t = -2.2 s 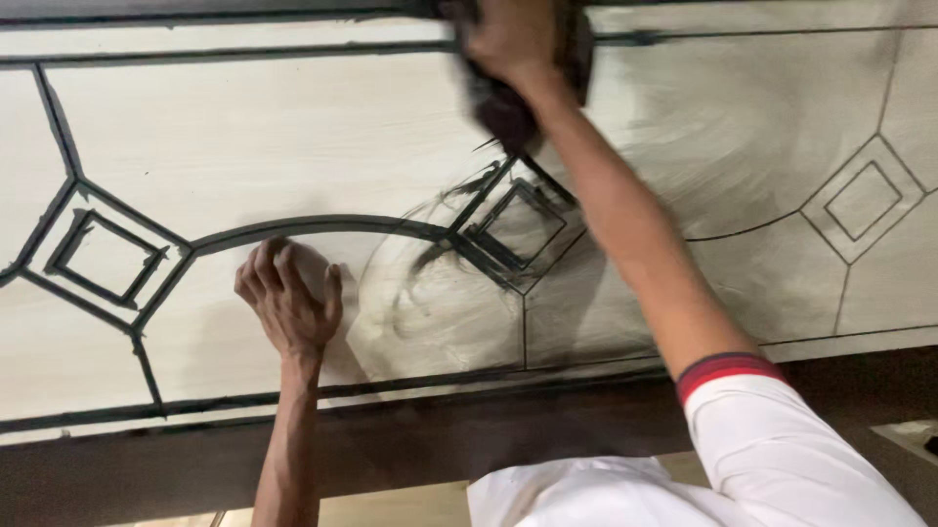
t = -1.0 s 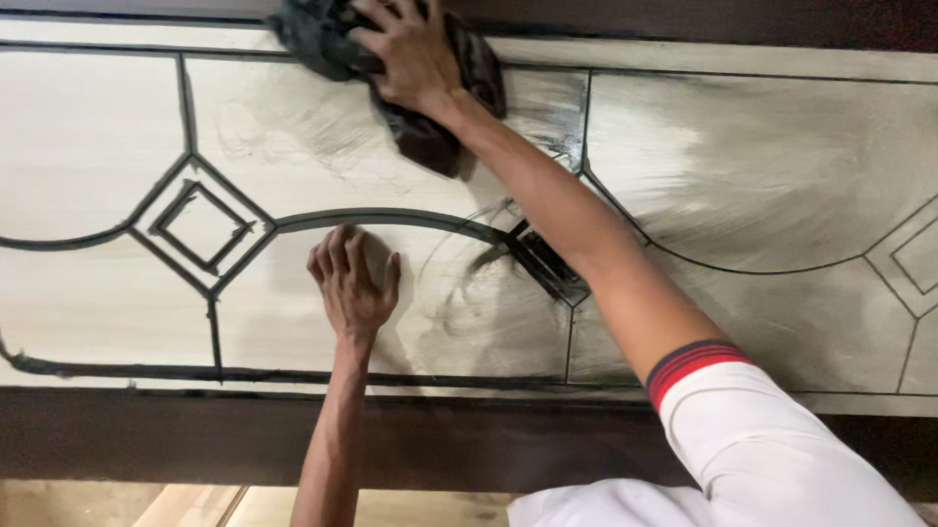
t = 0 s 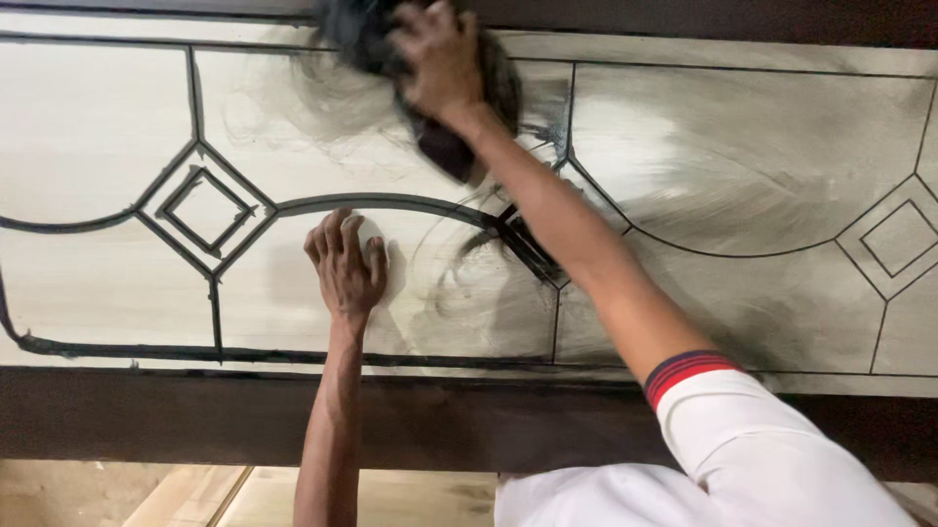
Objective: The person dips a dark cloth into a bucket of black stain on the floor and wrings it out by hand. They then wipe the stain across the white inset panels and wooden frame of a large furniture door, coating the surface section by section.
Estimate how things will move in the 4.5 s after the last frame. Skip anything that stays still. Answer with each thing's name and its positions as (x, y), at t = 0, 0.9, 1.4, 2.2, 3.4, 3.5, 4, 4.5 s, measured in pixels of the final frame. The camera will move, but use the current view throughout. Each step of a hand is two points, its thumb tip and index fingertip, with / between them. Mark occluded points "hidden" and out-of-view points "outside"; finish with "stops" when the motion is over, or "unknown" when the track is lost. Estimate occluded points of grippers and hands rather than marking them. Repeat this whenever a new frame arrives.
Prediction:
dark stained cloth: (428, 73) (547, 102) (561, 268) (585, 106) (470, 274) (522, 305) (581, 268) (624, 388)
left hand: (377, 241)/(358, 219) (373, 240)/(347, 218) (364, 235)/(342, 213) (371, 238)/(349, 215) (360, 234)/(344, 213) (362, 233)/(345, 211) (385, 231)/(362, 204) (196, 351)/(197, 336)
right hand: (377, 109)/(364, 65) (535, 97)/(531, 61) (566, 273)/(553, 241) (515, 84)/(533, 50) (444, 308)/(425, 270) (489, 326)/(483, 295) (545, 237)/(572, 222) (601, 347)/(638, 340)

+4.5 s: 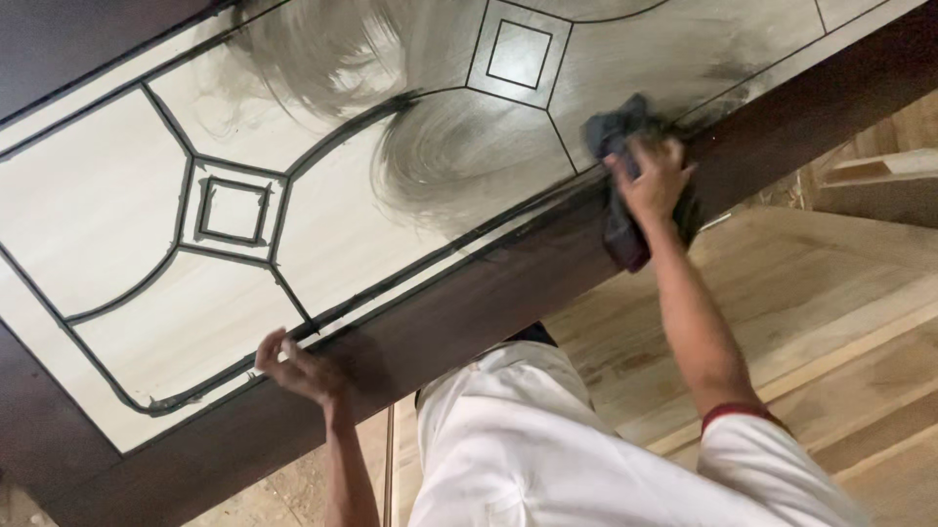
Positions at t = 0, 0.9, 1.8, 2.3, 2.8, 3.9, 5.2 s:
dark stained cloth: (640, 179) (363, 300) (514, 180) (530, 238) (434, 271) (347, 317) (714, 165)
left hand: (286, 344)/(279, 335) (172, 478)/(164, 474) (181, 466)/(158, 483) (166, 466)/(144, 482) (178, 461)/(159, 478) (174, 466)/(157, 482) (151, 462)/(128, 473)
right hand: (603, 156)/(628, 135) (325, 327)/(323, 300) (474, 156)/(496, 137) (495, 243)/(506, 225) (398, 291)/(398, 271) (346, 359)/(301, 348) (691, 124)/(722, 110)

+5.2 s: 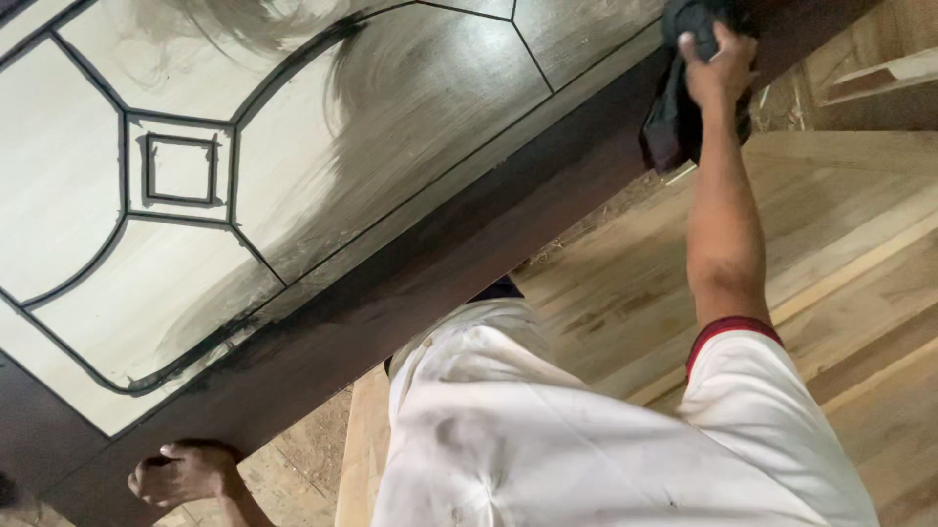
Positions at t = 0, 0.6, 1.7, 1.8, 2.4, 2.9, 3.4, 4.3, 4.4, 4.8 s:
dark stained cloth: (701, 70) (395, 258) (329, 121) (408, 43) (311, 153) outside (16, 139) (27, 36) outside outside
left hand: (143, 443)/(124, 456) (108, 385)/(82, 402) (146, 283)/(110, 287) (150, 281)/(114, 287) (138, 275)/(103, 281) (156, 270)/(117, 284) (158, 281)/(119, 291) (159, 272)/(117, 286) stops
right hand: (672, 25)/(706, 6) (397, 298)/(351, 290) (308, 148)/(281, 124) (370, 54)/(375, 22) (280, 190)/(258, 160) outside (17, 193)/outside outside outside outside

